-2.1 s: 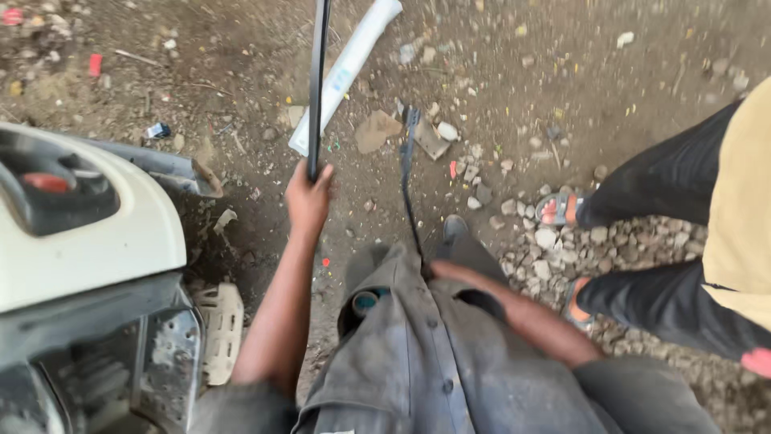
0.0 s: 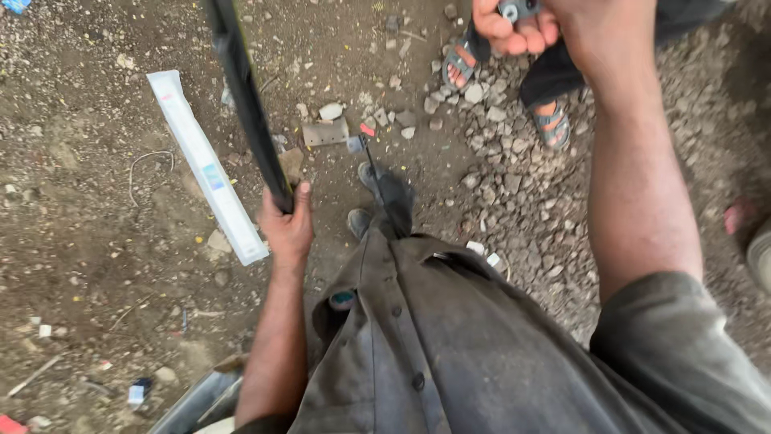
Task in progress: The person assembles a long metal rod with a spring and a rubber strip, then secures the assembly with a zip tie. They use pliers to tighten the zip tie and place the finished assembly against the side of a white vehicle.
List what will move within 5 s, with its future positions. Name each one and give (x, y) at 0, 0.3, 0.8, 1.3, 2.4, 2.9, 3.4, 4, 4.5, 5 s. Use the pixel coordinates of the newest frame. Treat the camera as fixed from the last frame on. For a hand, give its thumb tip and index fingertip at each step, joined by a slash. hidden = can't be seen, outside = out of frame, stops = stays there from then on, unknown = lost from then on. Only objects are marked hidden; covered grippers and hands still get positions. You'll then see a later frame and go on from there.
long black wiper blade: (239, 72) (193, 40) (383, 100) (350, 77) (293, 128) (266, 222) (158, 262) (214, 175) (242, 232) (281, 193)
thin black wiper arm rod: (378, 183) (378, 183) (378, 183) (378, 183) (378, 183) (378, 183) (378, 183) (378, 183) (386, 200) (395, 200)
small black adapter clip: hidden outside (427, 120) (370, 116) (323, 154) (281, 207) (138, 217) (231, 174) hidden hidden
thin yellow plastic strip: hidden (223, 41) outside outside (295, 33) (284, 67) (276, 94) hidden hidden hidden
left hand: (304, 188)/(295, 193) (304, 177)/(289, 173) (396, 147)/(377, 105) (371, 134)/(359, 124) (322, 171)/(318, 157) (286, 217)/(280, 214) (151, 232)/(164, 219) (243, 179)/(218, 190) (204, 160)/(213, 177) (274, 155)/(267, 150)

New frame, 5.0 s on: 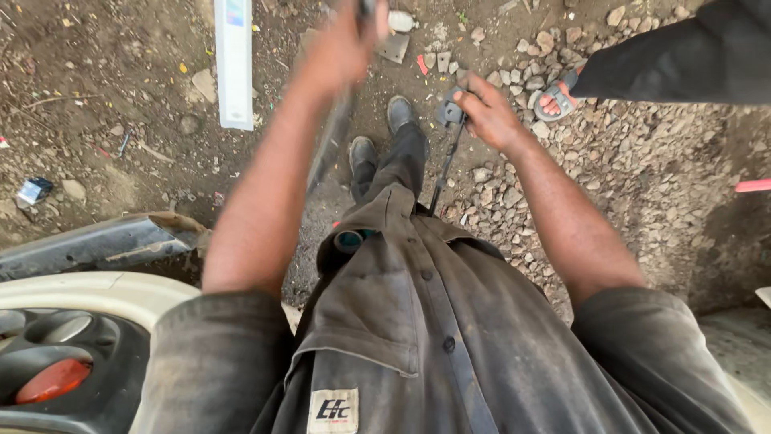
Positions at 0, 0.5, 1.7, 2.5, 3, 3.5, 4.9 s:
long black wiper blade: (349, 78) (406, 119) (484, 112) (498, 112) (500, 107) (497, 102) (504, 103)
thin black wiper arm rod: (448, 157) (463, 172) (476, 175) (480, 174) (484, 171) (475, 175) (488, 170)
left hand: (371, 29)/(362, 18) (402, 126)/(406, 122) (478, 131)/(475, 119) (486, 131)/(488, 107) (485, 128)/(488, 98) (485, 136)/(491, 121) (481, 121)/(480, 108)
right hand: (456, 98)/(456, 99) (477, 106)/(477, 108) (496, 107)/(494, 92) (523, 83)/(516, 95) (528, 129)/(532, 112) (490, 125)/(508, 111) (524, 76)/(522, 82)

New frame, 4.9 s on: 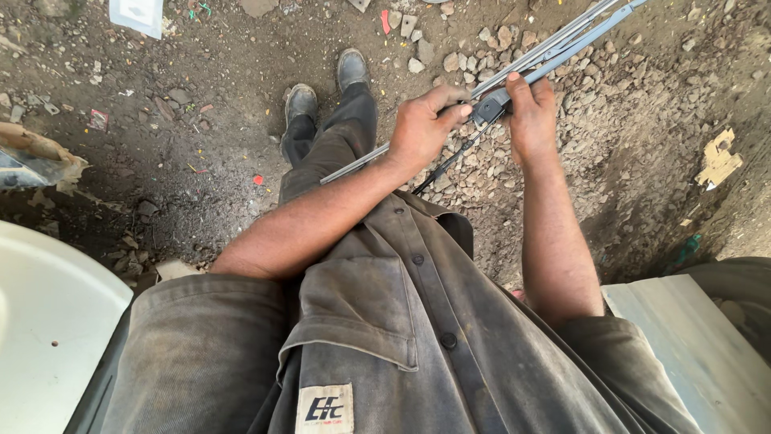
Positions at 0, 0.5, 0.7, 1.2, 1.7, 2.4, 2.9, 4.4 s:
long black wiper blade: (492, 96) (494, 96) (503, 98) (509, 101) (506, 108) (508, 122) (508, 122) (516, 110)
thin black wiper arm rod: (451, 159) (448, 161) (444, 169) (445, 171) (456, 165) (466, 171) (463, 171) (461, 163)
left hand: (468, 110)/(469, 95) (483, 117)/(480, 110) (492, 117)/(485, 113) (490, 117)/(491, 111) (481, 112)/(478, 106) (473, 119)/(461, 110) (473, 118)/(463, 110) (508, 119)/(502, 110)
right hand: (517, 73)/(510, 78) (512, 79)/(505, 86) (514, 80)/(508, 88) (523, 82)/(516, 89) (526, 92)/(518, 95) (543, 107)/(538, 105) (542, 106)/(539, 106) (538, 103)/(527, 101)

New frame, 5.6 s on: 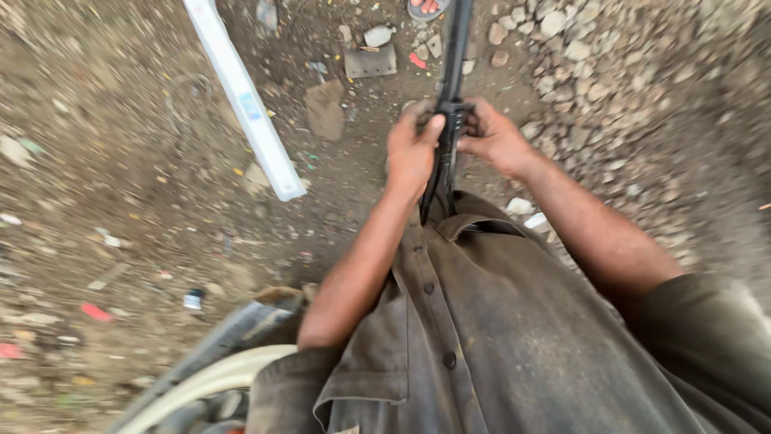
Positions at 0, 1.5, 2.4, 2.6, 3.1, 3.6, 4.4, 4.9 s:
long black wiper blade: (451, 96) (66, 362) outside outside hidden hidden hidden hidden
thin black wiper arm rod: (448, 175) (435, 289) (43, 79) outside hidden outside outside outside
small black adapter clip: (455, 121) (224, 329) outside outside hidden hidden outside outside
left hand: (441, 117)/(437, 99) (181, 353)/(134, 346) outside outside unknown
right hand: (457, 144)/(454, 111) (296, 358)/(236, 278) (41, 164)/outside outside unknown

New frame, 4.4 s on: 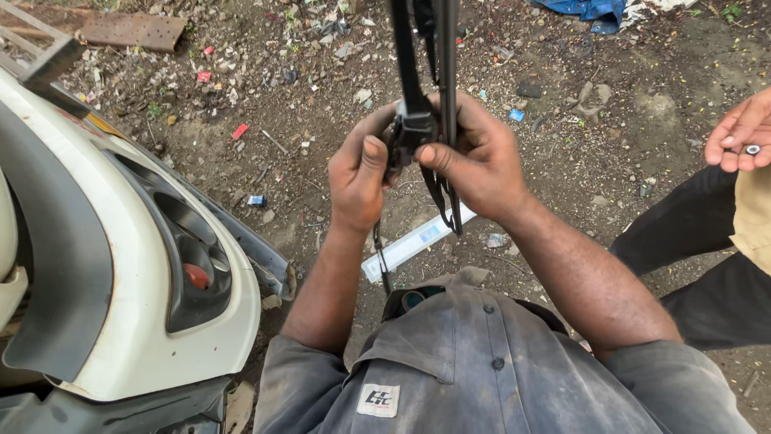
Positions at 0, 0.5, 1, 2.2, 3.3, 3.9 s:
long black wiper blade: (428, 115) (417, 105) (358, 137) (454, 123) (409, 152) (405, 132)
thin black wiper arm rod: (379, 247) (399, 224) (435, 215) (452, 216) hidden (423, 236)
small black adapter clip: (414, 130) (412, 134) (383, 150) (443, 144) hidden (402, 162)
left hand: (378, 145)/(396, 114) (390, 148)/(394, 106) (365, 171)/(375, 128) (444, 152)/(434, 130) (395, 152)/(402, 157) (385, 147)/(396, 143)
right hand: (421, 156)/(421, 111) (421, 161)/(418, 111) (396, 178)/(406, 127) (469, 148)/(463, 117) outside unknown

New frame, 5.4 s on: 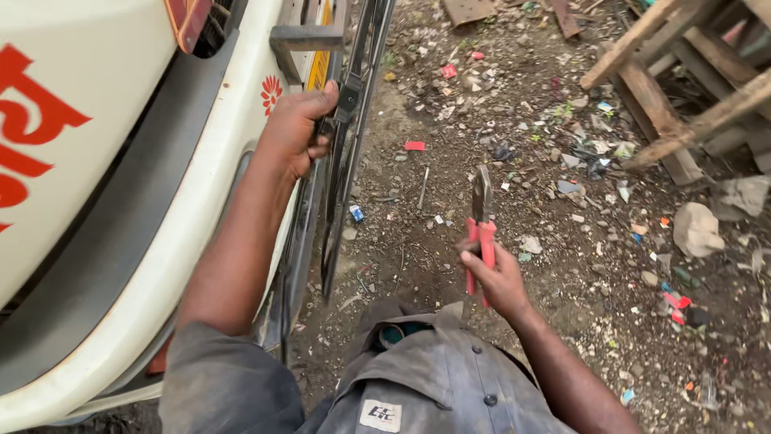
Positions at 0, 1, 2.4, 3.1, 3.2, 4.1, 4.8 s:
long black wiper blade: (355, 102) (340, 29) (339, 34) (337, 39) stops
thin black wiper arm rod: (295, 241) (324, 111) (343, 126) (343, 130) (344, 131) (350, 144) (346, 150)
small black adapter clip: (348, 98) (334, 29) (336, 35) (333, 40) stops
red-handled pliers: (481, 231) outside outside outside outside outside outside
left hand: (332, 83)/(337, 106) (325, 21)/(335, 37) (327, 30)/(334, 43) (325, 31)/(333, 44) (325, 33)/(332, 45) (326, 37)/(330, 52) (323, 36)/(324, 47)
right hand: (465, 256)/(463, 249) (387, 31)/(385, 39) outside (369, 19)/(372, 35) outside/(372, 7) outside/(370, 4) (361, 9)/(364, 28)

